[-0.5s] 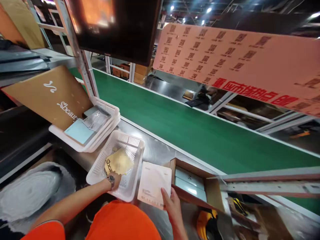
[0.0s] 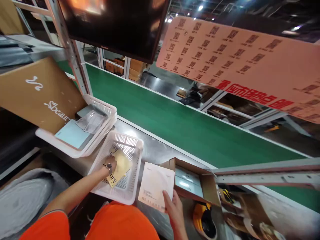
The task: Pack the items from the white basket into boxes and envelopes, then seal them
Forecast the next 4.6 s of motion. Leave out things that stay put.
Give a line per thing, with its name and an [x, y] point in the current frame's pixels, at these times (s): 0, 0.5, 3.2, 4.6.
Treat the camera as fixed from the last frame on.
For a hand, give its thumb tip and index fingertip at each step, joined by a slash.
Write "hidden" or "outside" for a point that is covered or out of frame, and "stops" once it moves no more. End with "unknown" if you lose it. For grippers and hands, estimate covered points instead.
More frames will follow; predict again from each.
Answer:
white flat product packet: [157, 187] [155, 187] [175, 227] [175, 227]
tan Sbeauty envelope: [116, 165] [115, 167] [136, 163] [170, 200]
right hand: [164, 189]/[164, 188] [163, 190]/[162, 187] [175, 194]/[170, 185] [184, 200]/[185, 196]

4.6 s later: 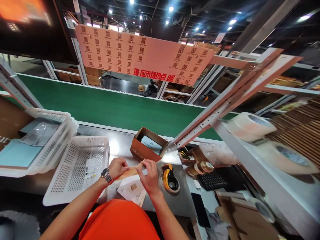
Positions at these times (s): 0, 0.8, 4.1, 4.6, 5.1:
white flat product packet: [133, 189] [133, 189] [143, 188] stops
tan Sbeauty envelope: [130, 173] [130, 169] [117, 167] stops
left hand: [130, 168]/[127, 170] [125, 162]/[121, 168] [143, 188]/[139, 187] [147, 189]/[142, 189] [139, 179]/[136, 183]
right hand: [138, 167]/[140, 164] [136, 171]/[137, 174] [142, 203]/[151, 177] [148, 207]/[151, 178] [149, 201]/[151, 183]

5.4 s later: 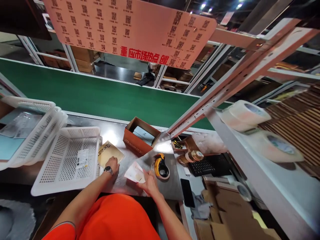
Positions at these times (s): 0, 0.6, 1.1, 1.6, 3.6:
white flat product packet: [135, 173] [130, 171] [129, 170] [126, 174] hidden
tan Sbeauty envelope: [110, 154] [110, 154] [114, 159] hidden [126, 167]
left hand: [118, 164]/[117, 162] [114, 163]/[116, 162] [122, 172]/[122, 172] unknown
right hand: [139, 184]/[142, 171] [131, 182]/[136, 169] [130, 181]/[134, 169] [131, 183]/[132, 173] [138, 170]/[137, 173]

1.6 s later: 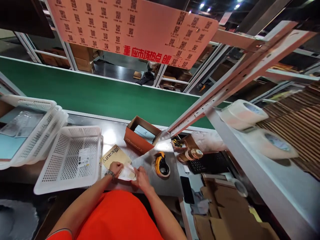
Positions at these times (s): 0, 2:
right hand: [133, 181]/[133, 171] [140, 168]/[139, 171]

